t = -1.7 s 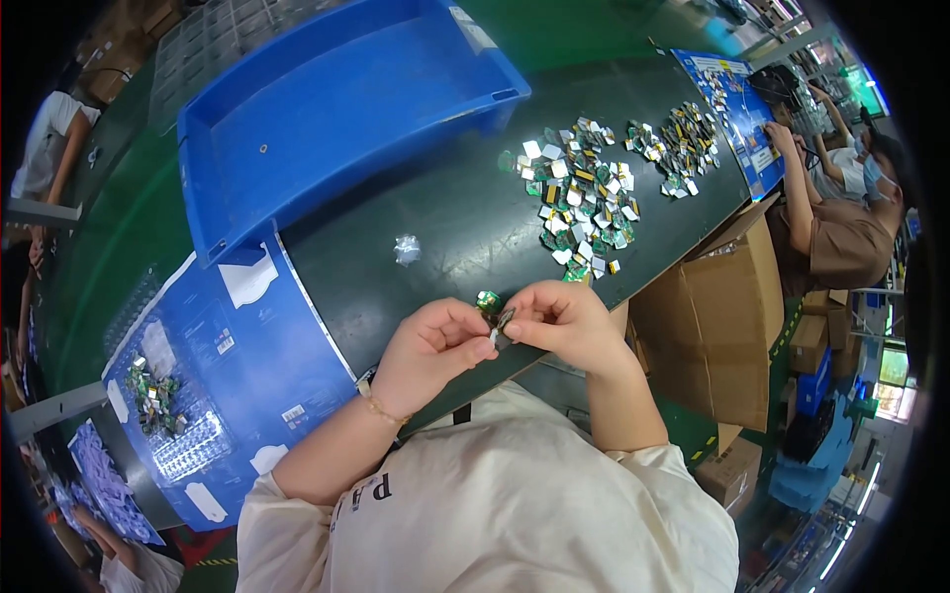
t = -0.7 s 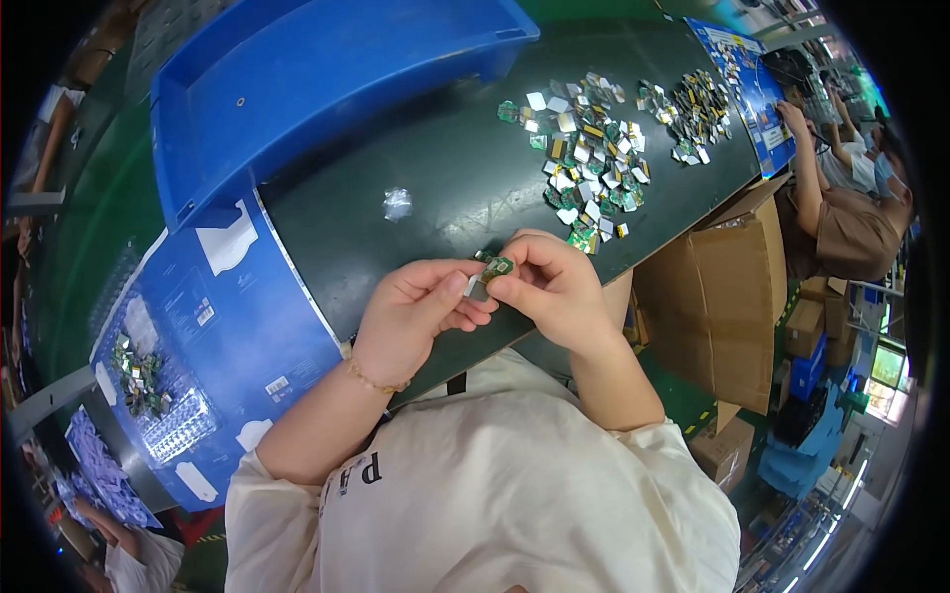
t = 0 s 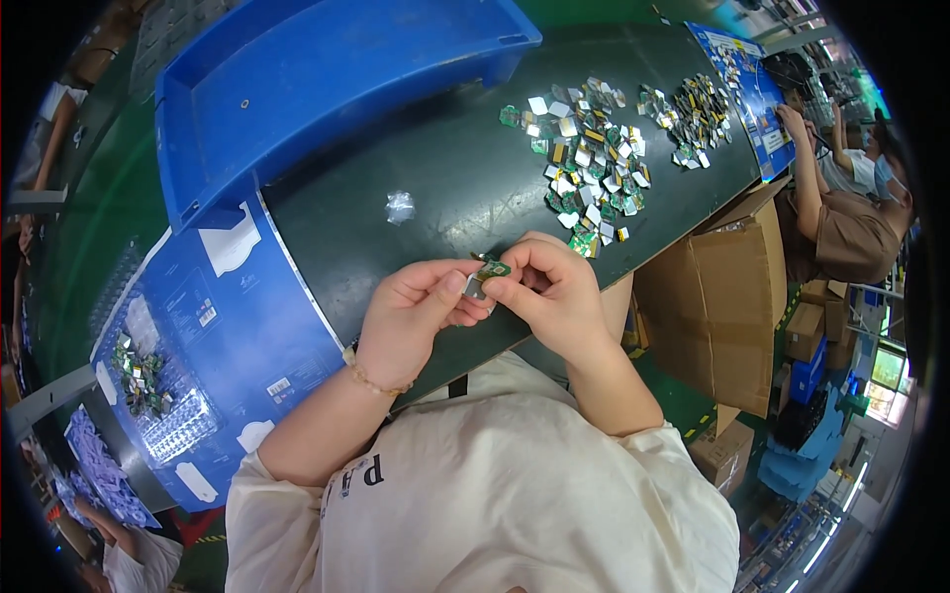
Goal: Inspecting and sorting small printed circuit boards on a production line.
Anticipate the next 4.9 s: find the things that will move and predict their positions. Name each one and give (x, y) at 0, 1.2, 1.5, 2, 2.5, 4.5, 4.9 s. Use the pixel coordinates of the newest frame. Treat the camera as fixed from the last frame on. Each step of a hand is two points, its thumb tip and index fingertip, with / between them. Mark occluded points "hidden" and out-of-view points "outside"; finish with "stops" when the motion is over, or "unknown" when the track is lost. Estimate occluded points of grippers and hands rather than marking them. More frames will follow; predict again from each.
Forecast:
small green circuit board with screen: (485, 276) (470, 263) (468, 260) (474, 265) (458, 247) hidden hidden
small green circuit board with screen: hidden hidden hidden hidden hidden (478, 223) (451, 236)
left hand: (453, 273)/(479, 269) (455, 280)/(472, 271) (452, 281)/(464, 263) (462, 289)/(466, 270) (445, 269)/(452, 251) (458, 291)/(443, 266) (425, 269)/(439, 265)
right hand: (487, 287)/(505, 283) (489, 278)/(496, 267) (487, 273)/(496, 262) (492, 269)/(499, 263) (498, 253)/(504, 251) (505, 237)/(501, 217) (469, 275)/(472, 245)

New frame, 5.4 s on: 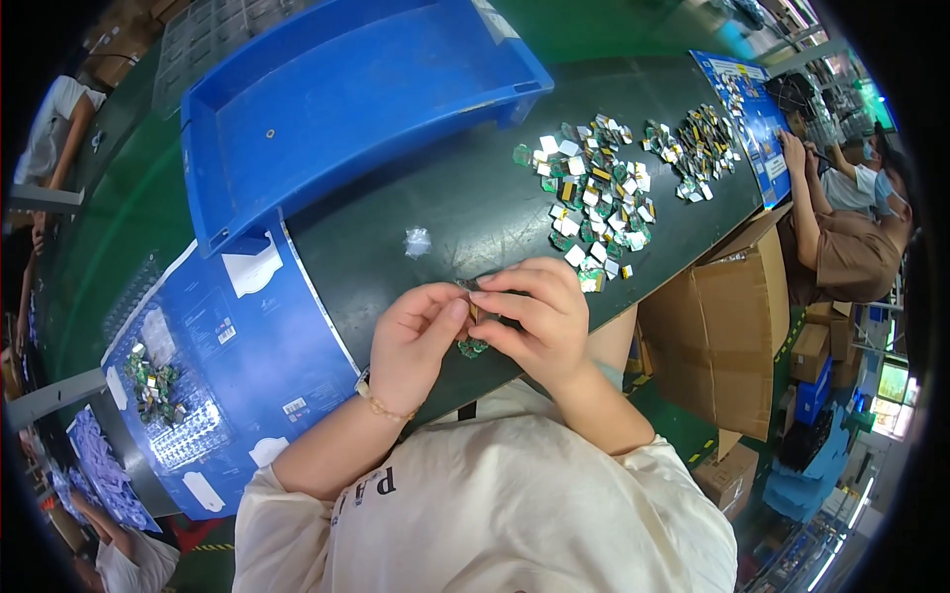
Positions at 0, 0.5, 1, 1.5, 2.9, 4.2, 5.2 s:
small green circuit board with screen: (472, 301) (486, 306) (472, 292) (471, 294) (448, 267) hidden hidden
small green circuit board with screen: hidden hidden hidden hidden hidden (474, 305) (510, 323)
left hand: (463, 309)/(472, 302) (482, 329)/(489, 315) (472, 319)/(480, 305) (471, 317)/(477, 298) (449, 292)/(457, 271) (477, 320)/(477, 284) (489, 330)/(499, 321)
right hand: (473, 333)/(482, 300) (486, 342)/(496, 319) (480, 327)/(486, 303) (487, 309)/(491, 295) (532, 174)/(536, 178) (495, 328)/(487, 307) (510, 331)/(523, 316)

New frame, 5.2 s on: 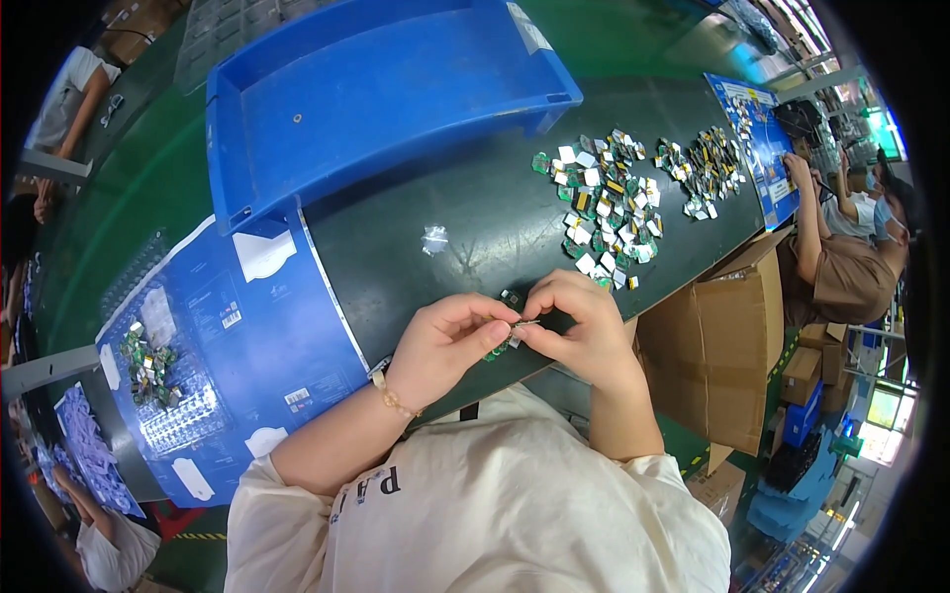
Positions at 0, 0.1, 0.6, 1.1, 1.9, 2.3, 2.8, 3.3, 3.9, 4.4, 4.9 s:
small green circuit board with screen: (521, 325) (518, 329) (517, 324) (514, 313) (511, 311) (509, 311) (516, 313) (532, 287) (510, 311) (502, 302) (482, 283)
left hand: (501, 330)/(511, 322) (500, 333)/(509, 325) (490, 321)/(508, 317) (484, 313)/(503, 307) (481, 306)/(500, 304) (478, 307)/(499, 303) (494, 330)/(506, 315) (469, 308)/(479, 288) (492, 328)/(494, 327) (485, 316)/(498, 299) (474, 302)/(480, 277)
right hand: (521, 332)/(534, 318) (522, 335)/(537, 319) (516, 332)/(527, 325) (514, 320)/(522, 317) (507, 320)/(521, 314) (505, 319)/(522, 313) (507, 322)/(533, 272) (526, 299)/(555, 233) (513, 331)/(531, 251) (513, 311)/(525, 302) (512, 297)/(523, 293)

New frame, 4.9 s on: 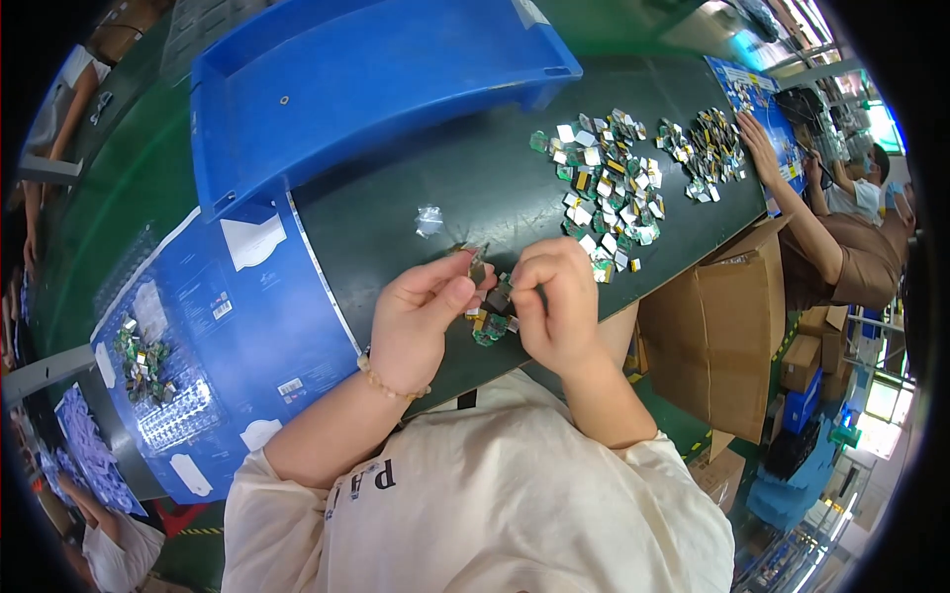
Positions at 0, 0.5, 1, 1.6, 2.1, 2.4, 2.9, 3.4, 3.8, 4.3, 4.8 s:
small green circuit board with screen: (478, 265) (503, 304) (486, 298) (495, 306) hidden hidden hidden hidden hidden hidden hidden
small green circuit board with screen: hidden hidden hidden hidden (496, 280) (476, 276) (486, 269) (494, 281) (481, 271) (479, 280) (453, 255)
left hand: (470, 285)/(476, 259) (493, 328)/(505, 287) (482, 309)/(492, 292) (489, 318)/(493, 290) (492, 310)/(483, 270) (474, 287)/(485, 277) (480, 297)/(488, 274) (473, 288)/(488, 289) (468, 283)/(480, 288) (472, 295)/(473, 287) (435, 263)/(449, 245)
right hand: (510, 279)/(522, 275) (441, 216)/(448, 202) (572, 222)/(576, 202) (579, 241)/(586, 236) (500, 303)/(506, 291) (495, 305)/(500, 277) (500, 293)/(499, 265) (504, 293)/(502, 266) (493, 302)/(497, 289) (500, 309)/(497, 298) (506, 266)/(488, 214)

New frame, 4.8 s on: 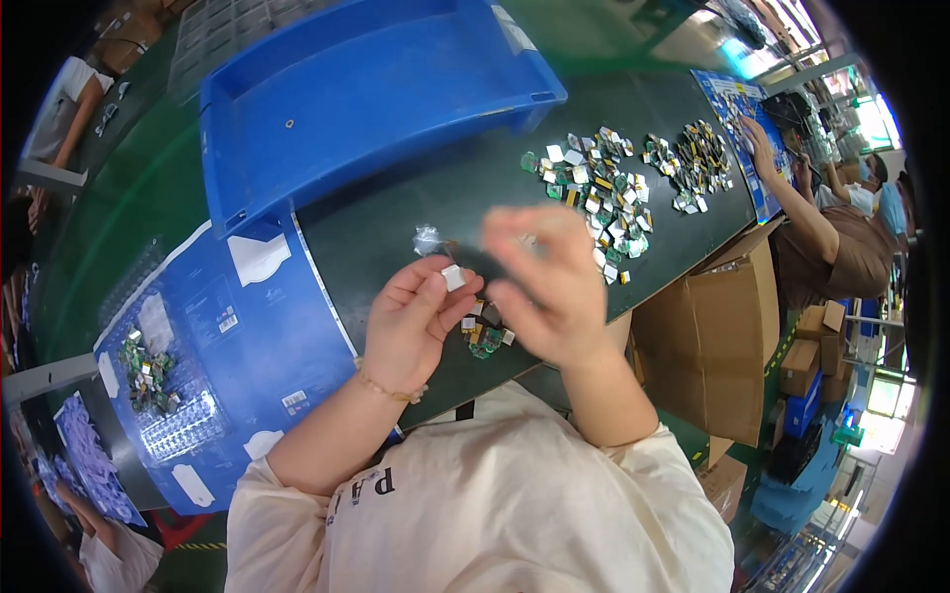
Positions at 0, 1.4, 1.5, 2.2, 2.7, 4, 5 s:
small green circuit board with screen: hidden (510, 306) (508, 308) (505, 309) (497, 307) (484, 280) (485, 293)
left hand: (434, 279)/(448, 262) (490, 322)/(492, 310) (490, 323)/(492, 310) (474, 309)/(493, 303) (464, 299)/(489, 296) (461, 299)/(476, 299) (470, 316)/(471, 306)
right hand: (501, 281)/(483, 232) (521, 311)/(521, 307) (520, 314)/(522, 308) (502, 317)/(513, 312) (495, 314)/(509, 306) (486, 301)/(504, 275) (498, 299)/(508, 294)

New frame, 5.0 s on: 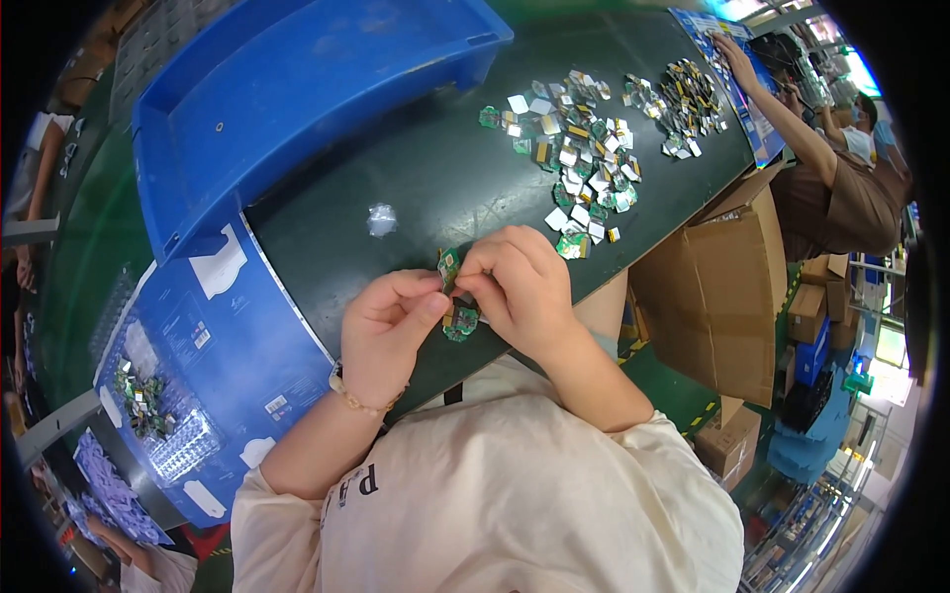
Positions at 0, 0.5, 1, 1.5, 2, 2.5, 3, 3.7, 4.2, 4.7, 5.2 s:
small green circuit board with screen: (448, 271) (436, 265) (418, 254) (417, 257) (432, 268) (446, 270) (452, 268) (434, 257) (412, 249) (492, 316) (499, 292)
left hand: (434, 300)/(435, 287) (420, 291)/(429, 257) (416, 284)/(412, 246) (410, 286)/(413, 256) (422, 294)/(427, 266) (435, 298)/(439, 272) (437, 297)/(443, 278) (418, 283)/(437, 254) (406, 280)/(419, 249) (462, 324)/(477, 312) (438, 293)/(456, 281)
right hand: (464, 276)/(473, 270) (456, 284)/(462, 255) (456, 288)/(442, 259) (459, 283)/(442, 257) (460, 275)/(465, 264) (468, 271)/(475, 264) (468, 270)/(477, 268) (456, 284)/(463, 270) (455, 229)/(458, 227) (417, 188)/(415, 140) (588, 240)/(593, 217)

